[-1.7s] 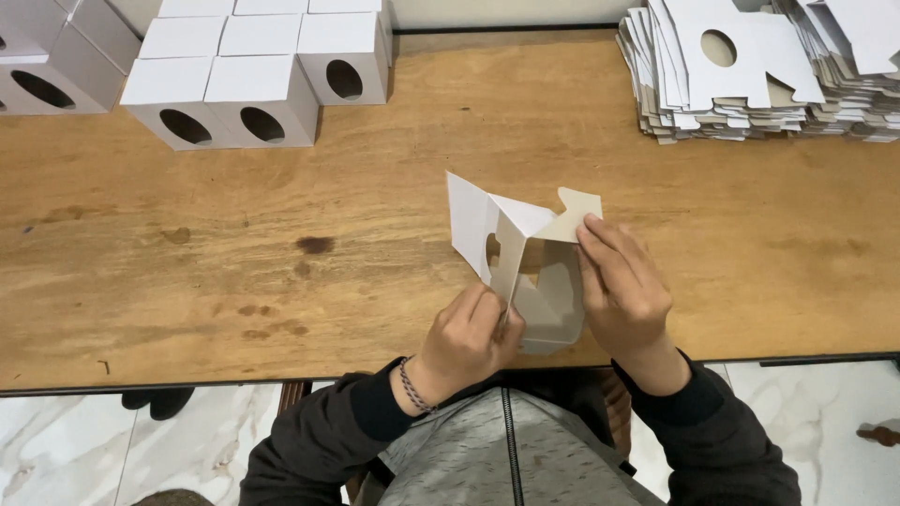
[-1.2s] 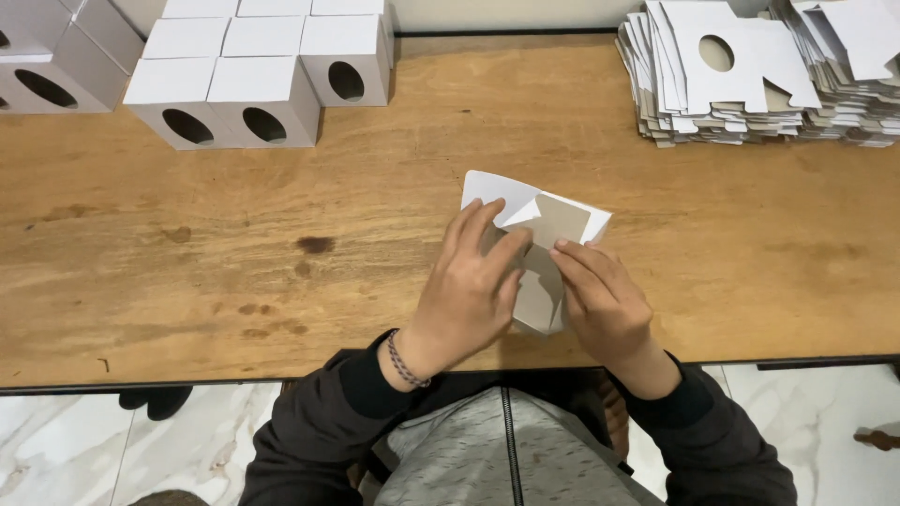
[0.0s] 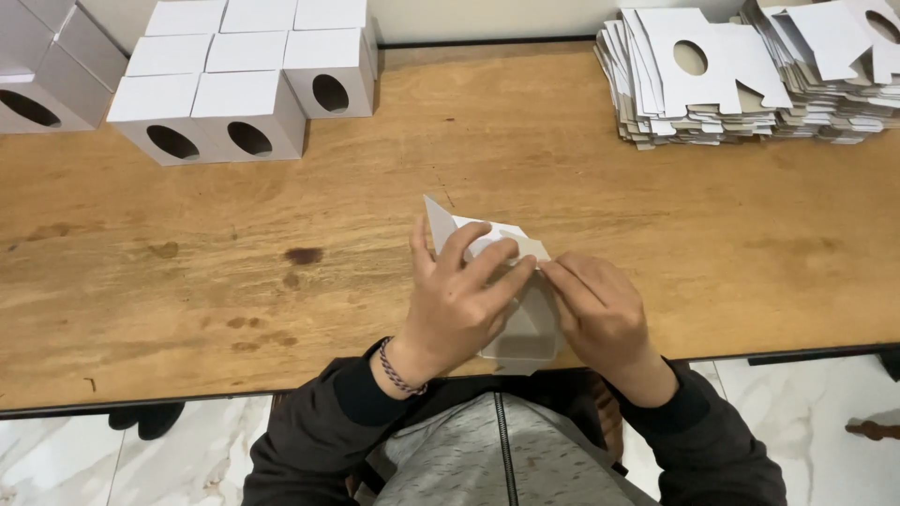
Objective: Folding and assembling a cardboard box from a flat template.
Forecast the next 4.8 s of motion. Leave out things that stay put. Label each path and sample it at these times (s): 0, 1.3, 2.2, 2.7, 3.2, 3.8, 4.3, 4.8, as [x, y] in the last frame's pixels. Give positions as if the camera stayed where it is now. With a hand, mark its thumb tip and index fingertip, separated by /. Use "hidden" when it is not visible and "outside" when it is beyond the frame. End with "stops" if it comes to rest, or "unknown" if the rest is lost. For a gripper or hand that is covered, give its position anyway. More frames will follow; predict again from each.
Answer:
white cardboard box with oval window: [506, 278] [498, 267] [501, 255] [503, 252] [501, 259] [504, 206] [497, 257] [498, 258]
left hand: [521, 271]/[531, 263] [479, 280]/[488, 279] [491, 303]/[493, 306] [517, 286]/[503, 295] [464, 256]/[458, 275] [457, 255]/[443, 266] [448, 333]/[429, 318] [472, 310]/[430, 216]
right hand: [544, 266]/[540, 261] [557, 267]/[548, 258] [550, 256]/[561, 249] [556, 274]/[537, 270] [573, 241]/[576, 247] [547, 268]/[561, 215] [539, 285]/[560, 241] [529, 300]/[555, 247]

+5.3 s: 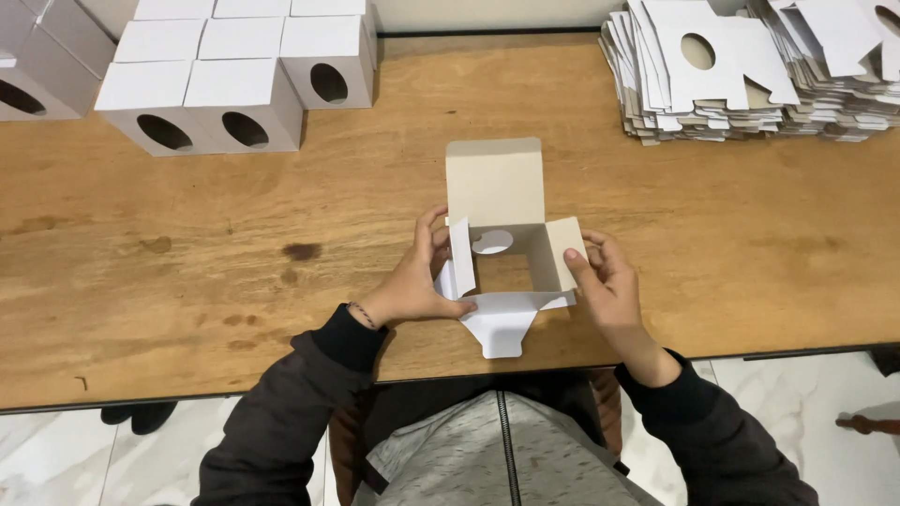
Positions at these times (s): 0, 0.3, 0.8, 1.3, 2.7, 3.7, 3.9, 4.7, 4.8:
white cardboard box with oval window: [506, 256] [505, 256] [499, 257] [503, 258] [507, 269] [501, 278] stops
left hand: [470, 313]/[446, 211] [474, 309]/[451, 211] [478, 311]/[470, 222] [481, 311]/[464, 223] [550, 226]/[546, 234] [551, 231]/[542, 245] [547, 228]/[543, 240] [545, 228]/[546, 238] [540, 247]/[546, 244]
right hand: [573, 253]/[573, 235] [555, 247]/[563, 245] [538, 228]/[550, 242] [546, 241]/[556, 259] [562, 280]/[569, 297] [557, 276]/[562, 279] [551, 258]/[559, 264] [554, 286]/[567, 319] [550, 288]/[565, 327]

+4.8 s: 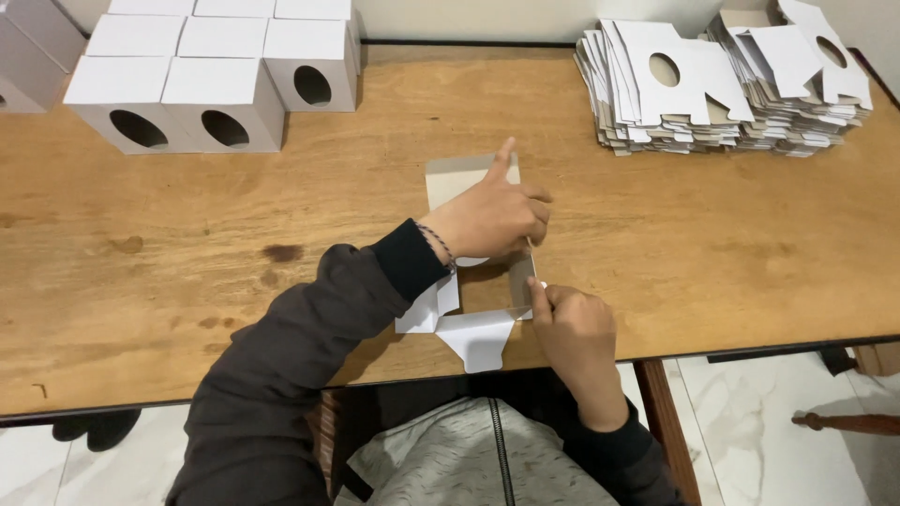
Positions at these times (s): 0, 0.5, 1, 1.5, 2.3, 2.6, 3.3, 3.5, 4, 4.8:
left hand: [522, 246]/[528, 243] [462, 277]/[435, 281] [435, 287]/[441, 295] [451, 268]/[424, 281] [442, 291]/[433, 305] [444, 306]/[435, 324] [448, 306]/[438, 324] [445, 303]/[433, 327] [448, 260]/[438, 236] [462, 242]/[465, 239]
right hand: [531, 286]/[546, 324] [471, 263]/[478, 263] [458, 252]/[444, 250] [448, 252]/[446, 250] [441, 253]/[435, 253] [442, 251]/[437, 253] [439, 252]/[455, 256] [438, 236]/[451, 247] [497, 240]/[484, 225] [496, 243]/[501, 243]

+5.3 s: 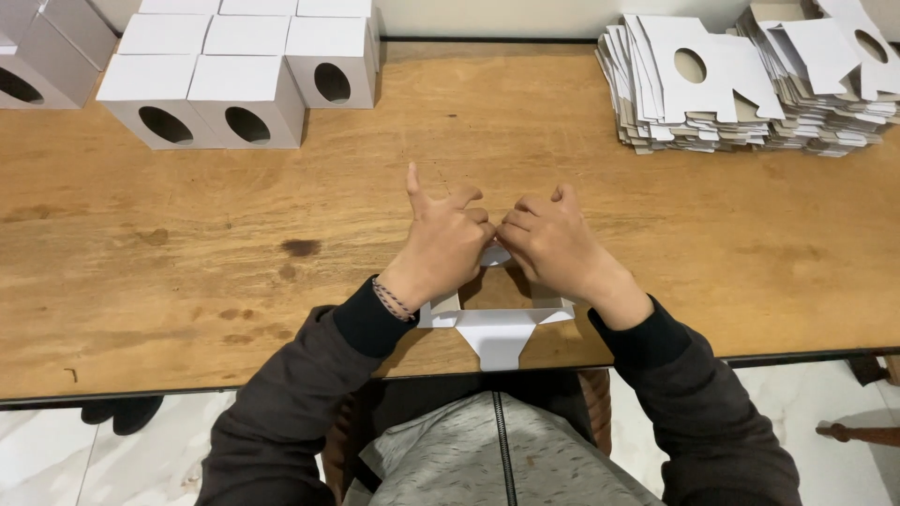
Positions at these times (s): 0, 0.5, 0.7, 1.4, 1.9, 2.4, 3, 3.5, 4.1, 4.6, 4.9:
white cardboard box with oval window: [496, 281] [498, 282] [497, 281] [499, 281] [495, 277] [498, 263] [499, 264] [499, 262] [497, 267] [506, 264] [507, 261]
left hand: [482, 233]/[485, 237] [467, 236]/[468, 240] [461, 234]/[461, 237] [486, 238]/[483, 240] [453, 201]/[438, 226] [470, 203]/[465, 169] [503, 214]/[501, 167] [496, 214]/[500, 204] [481, 216]/[472, 223] [481, 220]/[464, 228] [480, 219]/[464, 225]
right hand: [502, 239]/[508, 239] [529, 243]/[528, 241] [539, 241]/[542, 240] [523, 244]/[522, 241] [538, 212]/[529, 210] [539, 202]/[548, 168] [523, 210]/[532, 168] [527, 208]/[522, 202] [534, 221]/[535, 218] [553, 220]/[560, 217] [561, 217]/[567, 217]

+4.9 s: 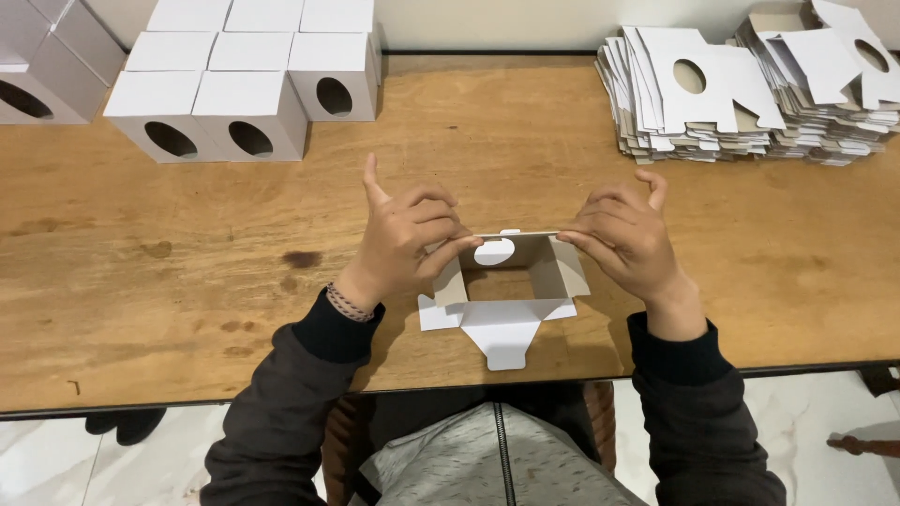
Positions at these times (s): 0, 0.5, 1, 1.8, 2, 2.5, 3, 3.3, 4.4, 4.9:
white cardboard box with oval window: [506, 277] [508, 280] [507, 280] [546, 249] [547, 264] [482, 213] [486, 210] [519, 213] [502, 247] [483, 227]
left hand: [479, 236]/[462, 241] [473, 266]/[430, 216] [483, 278]/[470, 268] [435, 201]/[434, 172] [485, 229]/[473, 159] [407, 191]/[407, 178] [426, 200]/[421, 184] [437, 232]/[472, 222] [482, 255]/[473, 187] [476, 235]/[470, 190]
right hand: [560, 233]/[566, 233] [554, 264]/[580, 220] [549, 283]/[557, 236] [579, 221]/[591, 176] [585, 198]/[593, 164] [595, 185]/[582, 172] [551, 212]/[551, 213] [589, 201]/[577, 216] [559, 224]/[559, 212] [550, 253]/[533, 246]

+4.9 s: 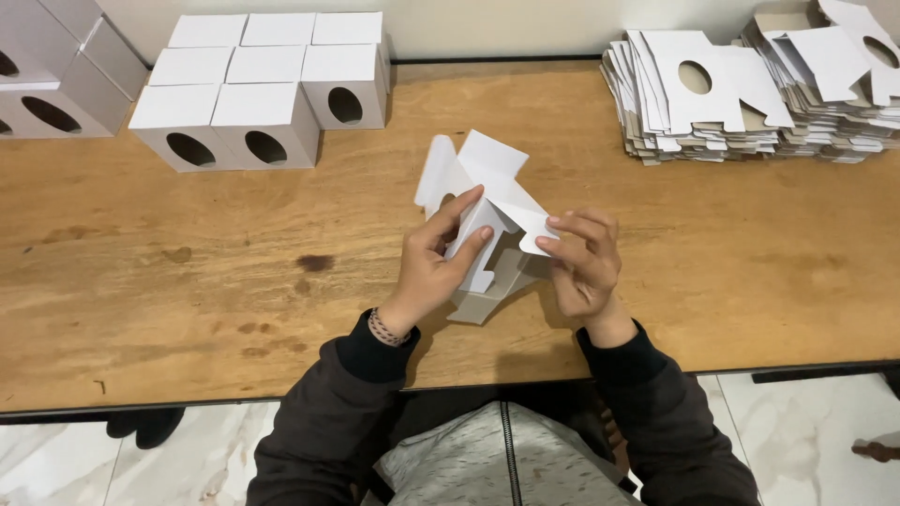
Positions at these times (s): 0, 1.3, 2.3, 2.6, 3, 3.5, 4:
white cardboard box with oval window: [489, 225] [501, 214] [505, 217] [502, 214] [497, 202] stops
left hand: [483, 233]/[476, 190] [489, 230]/[465, 180] [481, 232]/[468, 181] [496, 243]/[474, 187] [510, 263]/[505, 224] [513, 269]/[516, 235] [489, 245]/[463, 194]
right hand: [555, 249]/[539, 242] [535, 229]/[543, 222] [550, 228]/[571, 190] [538, 236]/[558, 205] [536, 236]/[540, 229] [528, 248]/[533, 242] [558, 227]/[565, 215]

